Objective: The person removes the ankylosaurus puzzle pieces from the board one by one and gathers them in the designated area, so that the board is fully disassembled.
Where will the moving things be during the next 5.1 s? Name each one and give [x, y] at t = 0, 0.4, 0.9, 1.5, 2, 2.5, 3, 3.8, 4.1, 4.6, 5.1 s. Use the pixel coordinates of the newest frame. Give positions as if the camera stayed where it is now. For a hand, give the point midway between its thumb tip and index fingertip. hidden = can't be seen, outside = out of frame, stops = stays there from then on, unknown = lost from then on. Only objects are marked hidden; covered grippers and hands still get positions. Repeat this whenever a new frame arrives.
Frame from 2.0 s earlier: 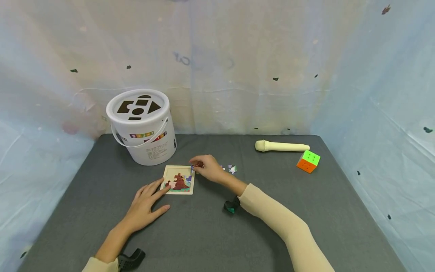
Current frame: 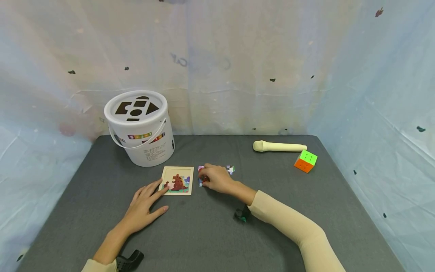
right hand: [197, 183] [196, 182] [197, 184] [175, 178] [168, 180] [169, 181] [169, 182] [170, 183] [169, 180] [171, 178] [174, 177]

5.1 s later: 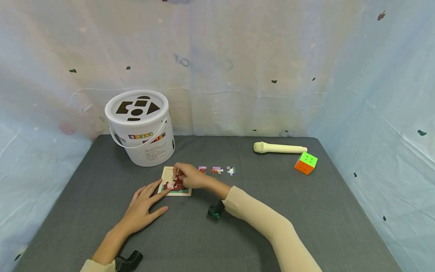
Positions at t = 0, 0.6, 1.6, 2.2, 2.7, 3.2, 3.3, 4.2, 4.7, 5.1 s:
dark red puzzle piece: [179, 179] [192, 177] [216, 179] [217, 181] stops
right hand: [174, 177] [186, 173] [211, 179] stops

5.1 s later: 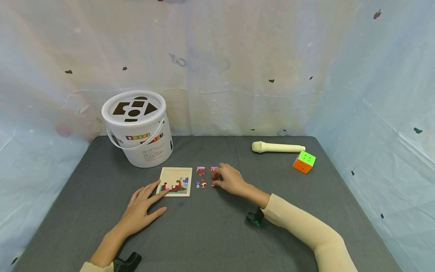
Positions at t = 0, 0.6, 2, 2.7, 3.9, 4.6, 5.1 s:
purple and cream puzzle piece: [184, 181] [184, 181] [184, 181] [184, 182] [183, 181] [183, 181] [193, 176]
right hand: [209, 183] [181, 182] [174, 185] [175, 185] [176, 183] [178, 180] [186, 175]

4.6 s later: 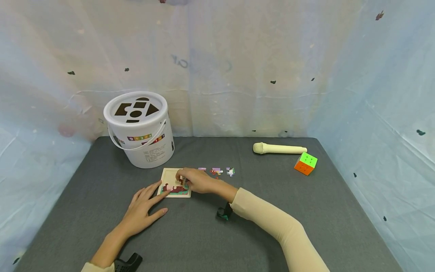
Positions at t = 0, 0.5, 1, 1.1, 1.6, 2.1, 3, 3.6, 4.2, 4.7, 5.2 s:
purple and cream puzzle piece: [184, 181] [194, 177] [224, 179] [228, 179] [233, 184] stops
right hand: [179, 181] [187, 176] [216, 177] [221, 179] [226, 184] [226, 185] [227, 185] [227, 185] [227, 184] [216, 178] [185, 181]

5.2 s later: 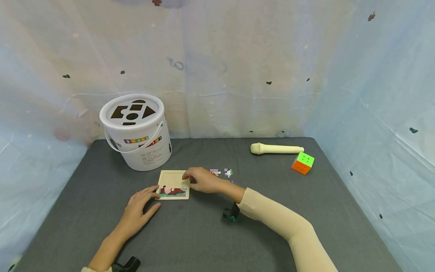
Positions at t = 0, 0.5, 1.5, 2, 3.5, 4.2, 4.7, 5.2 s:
right hand: [182, 183] [163, 188] [160, 194] [160, 194] [159, 196] [161, 189] stops

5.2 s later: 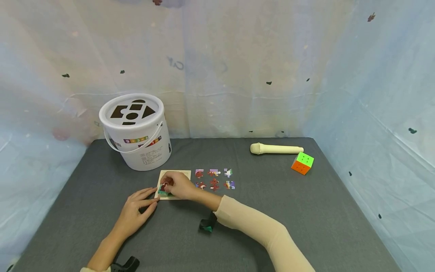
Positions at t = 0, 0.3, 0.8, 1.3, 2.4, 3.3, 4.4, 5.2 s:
red and teal corner puzzle piece: [164, 190] [173, 177] [190, 184] [201, 195] [200, 199] [199, 200] stops
right hand: [160, 186] [168, 176] [185, 182] [197, 193] [194, 200] [193, 204] [176, 191] [166, 195]

